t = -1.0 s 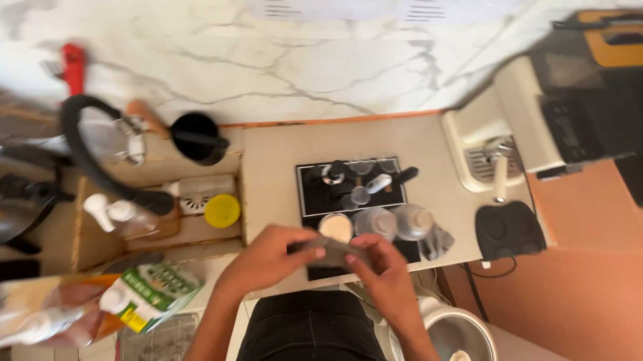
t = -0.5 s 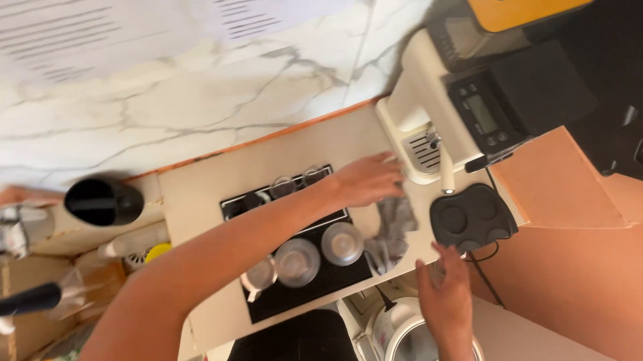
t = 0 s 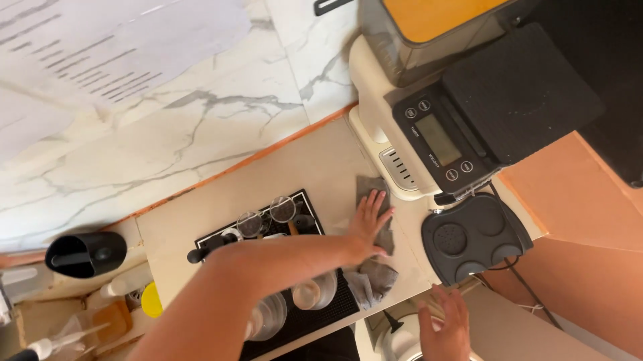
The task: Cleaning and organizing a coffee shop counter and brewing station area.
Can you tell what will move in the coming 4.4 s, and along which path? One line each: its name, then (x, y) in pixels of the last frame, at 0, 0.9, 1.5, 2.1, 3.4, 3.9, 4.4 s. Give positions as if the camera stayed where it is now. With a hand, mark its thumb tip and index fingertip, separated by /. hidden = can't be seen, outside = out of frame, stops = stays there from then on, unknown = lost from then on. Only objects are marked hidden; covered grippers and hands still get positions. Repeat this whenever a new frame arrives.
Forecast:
dark gray wiping cloth: (374, 214) (357, 208) (329, 156) (301, 152) (189, 202) (131, 234) (122, 257)
left hand: (389, 253)/(391, 203) (331, 239)/(376, 216) (345, 188)/(348, 144) (315, 160)/(314, 127) (202, 213)/(201, 185) (150, 240)/(142, 213) (145, 250)/(120, 236)
right hand: (420, 305)/(434, 288) (423, 309)/(435, 296) (400, 278)/(414, 264) (375, 243)/(384, 227) (443, 254)/(446, 238) (389, 262)/(403, 258) (370, 268)/(378, 256)

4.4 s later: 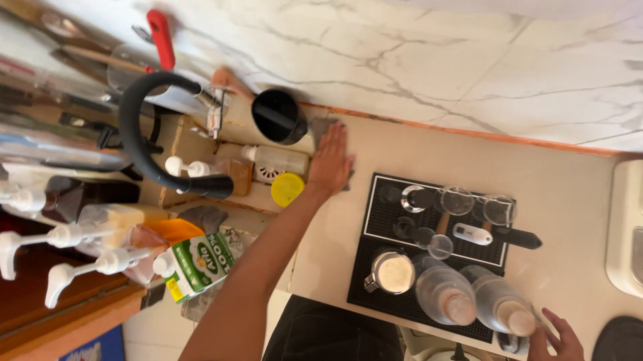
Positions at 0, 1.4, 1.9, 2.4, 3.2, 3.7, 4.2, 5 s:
dark gray wiping cloth: (328, 146) (363, 333) outside outside (529, 126) (605, 122) outside (438, 69)
left hand: (352, 156)/(341, 127) (367, 315)/(376, 310) (543, 311)/(558, 290) (380, 189)/(390, 182) (405, 171)/(417, 158) (390, 184)/(405, 176) (347, 201)/(364, 198) (306, 238)/(324, 238)
right hand: (538, 322)/(547, 315) (464, 353)/(461, 333) outside outside (636, 131)/(622, 113) outside/(633, 112) outside (468, 80)/(443, 55)

